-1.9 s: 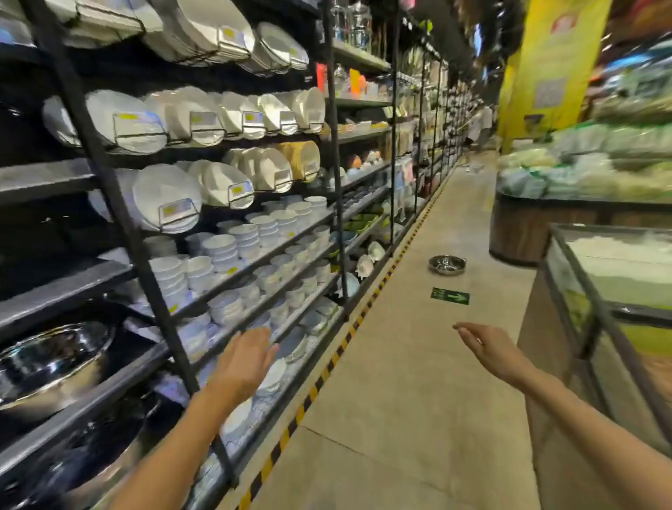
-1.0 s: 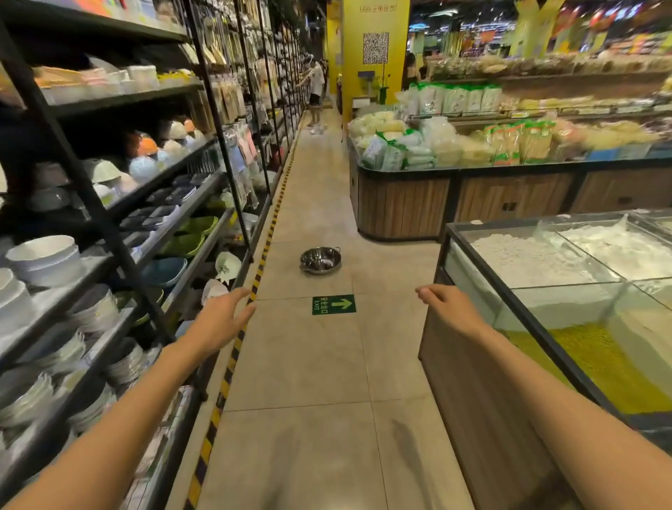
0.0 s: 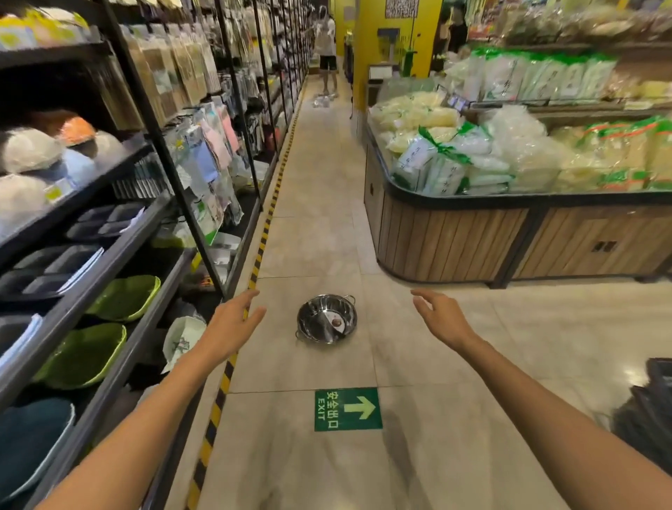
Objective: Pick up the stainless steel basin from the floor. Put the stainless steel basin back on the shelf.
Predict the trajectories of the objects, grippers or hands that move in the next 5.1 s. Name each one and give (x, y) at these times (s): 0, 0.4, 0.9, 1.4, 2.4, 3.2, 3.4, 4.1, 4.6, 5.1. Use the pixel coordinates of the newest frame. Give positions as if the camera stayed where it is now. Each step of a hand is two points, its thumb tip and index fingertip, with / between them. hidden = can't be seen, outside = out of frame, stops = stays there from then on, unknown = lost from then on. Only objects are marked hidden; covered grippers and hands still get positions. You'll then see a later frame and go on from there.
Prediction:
smaller divided stainless steel basin: (327, 320) (327, 320) (327, 320) (325, 323) (314, 281) (243, 231) (216, 263) outside hidden hidden
left hand: (265, 308)/(259, 289) (280, 242)/(275, 234) (294, 264)/(291, 259) (303, 317)/(299, 311) (288, 288)/(285, 274) (211, 248)/(188, 237) (198, 287)/(165, 286) outside unknown
right hand: (416, 299)/(412, 293) (372, 240)/(371, 239) (359, 269)/(361, 268) (350, 314)/(352, 311) (335, 268)/(341, 264) (266, 206)/(257, 193) (233, 232)/(213, 220) outside unknown

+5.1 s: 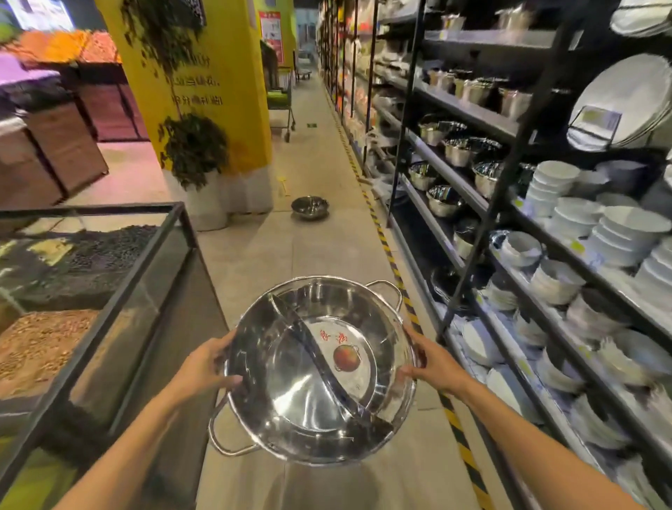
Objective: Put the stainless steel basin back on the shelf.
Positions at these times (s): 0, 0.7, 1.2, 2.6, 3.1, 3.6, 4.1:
smaller divided stainless steel basin: (320, 369) (322, 213) (358, 172) (399, 226) (417, 242) (426, 245) (432, 249)
left hand: (245, 382)/(243, 323) (283, 208)/(287, 193) (330, 164)/(335, 154) (397, 213)/(401, 209) (411, 229)/(415, 228) (418, 232)/(425, 229) (424, 236)/(431, 234)
right hand: (393, 376)/(400, 319) (361, 222)/(371, 203) (388, 182)/(400, 172) (404, 243)/(417, 244) (422, 257)/(435, 256) (432, 257)/(443, 257) (439, 261)/(448, 261)

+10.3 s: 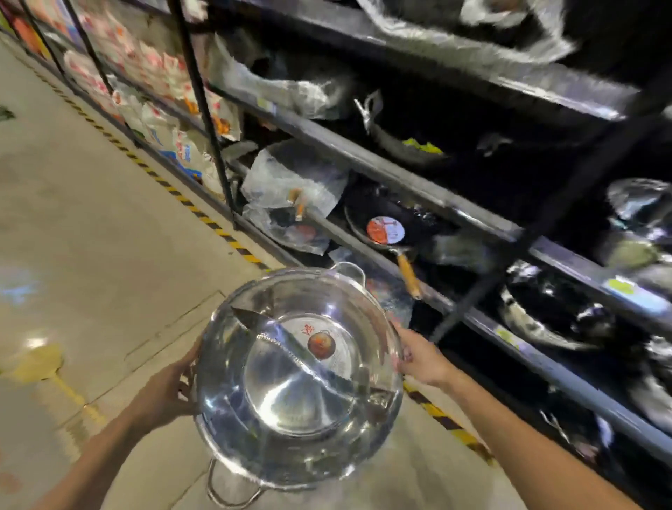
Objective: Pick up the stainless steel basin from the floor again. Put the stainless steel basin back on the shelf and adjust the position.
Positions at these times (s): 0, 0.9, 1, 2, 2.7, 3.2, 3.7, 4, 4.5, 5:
larger divided stainless steel basin: (299, 378) (555, 483) (528, 471) (493, 389) (487, 360) (482, 352) stops
left hand: (198, 412)/(205, 338) (469, 427)/(478, 381) unknown
right hand: (393, 366)/(390, 314) outside outside (545, 433)/(555, 412) (528, 399)/(547, 386) (519, 391)/(539, 380) (529, 386)/(532, 382) (520, 389)/(528, 383) (513, 387)/(535, 379) (505, 386)/(533, 378)

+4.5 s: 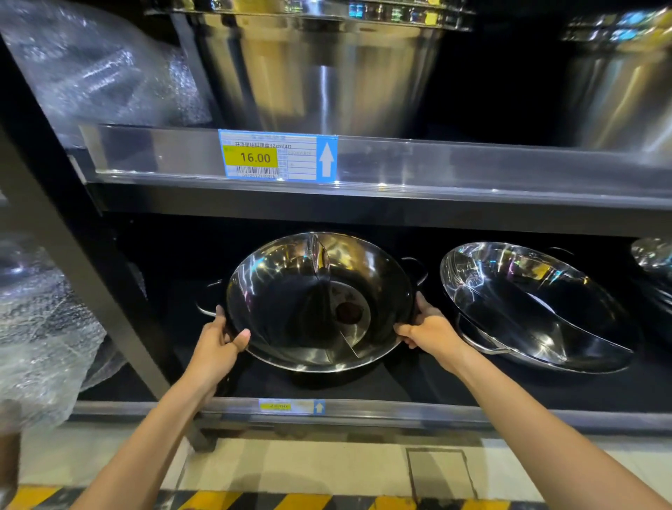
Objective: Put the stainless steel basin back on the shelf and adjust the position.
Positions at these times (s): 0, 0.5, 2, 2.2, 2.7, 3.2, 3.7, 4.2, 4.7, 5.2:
smaller divided stainless steel basin: (537, 306) (537, 306) (537, 306) (537, 306) (537, 306) (522, 306) (534, 310) (514, 305) (519, 301) (520, 302)
larger divided stainless steel basin: (319, 302) (315, 297) (306, 292) (301, 289) stops
left hand: (248, 331)/(224, 304) (258, 337)/(227, 299) (235, 321)/(228, 286) (229, 322)/(220, 290) (285, 305)/(262, 279) (589, 375)/(505, 334) (561, 355)/(498, 335) (485, 336)/(443, 305) (477, 307)/(435, 285) (483, 318)/(452, 286)
right hand: (395, 330)/(418, 291) (382, 337)/(415, 291) (362, 336)/(371, 328) (357, 335)/(365, 326) (444, 320)/(450, 298) (617, 311)/(619, 291) (610, 300)/(605, 293) (608, 316)/(599, 296) (611, 328)/(595, 307) (610, 331)/(605, 313)

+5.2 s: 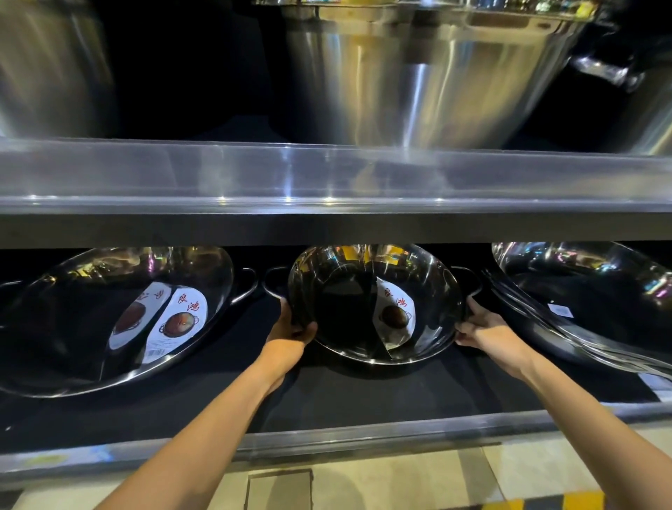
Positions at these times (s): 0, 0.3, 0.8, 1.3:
left hand: (316, 327)/(293, 293) (324, 337)/(291, 293) (328, 340)/(290, 291) (315, 326)/(301, 295)
right hand: (457, 328)/(460, 308) (451, 329)/(466, 295) (455, 336)/(465, 294) (452, 330)/(461, 305)

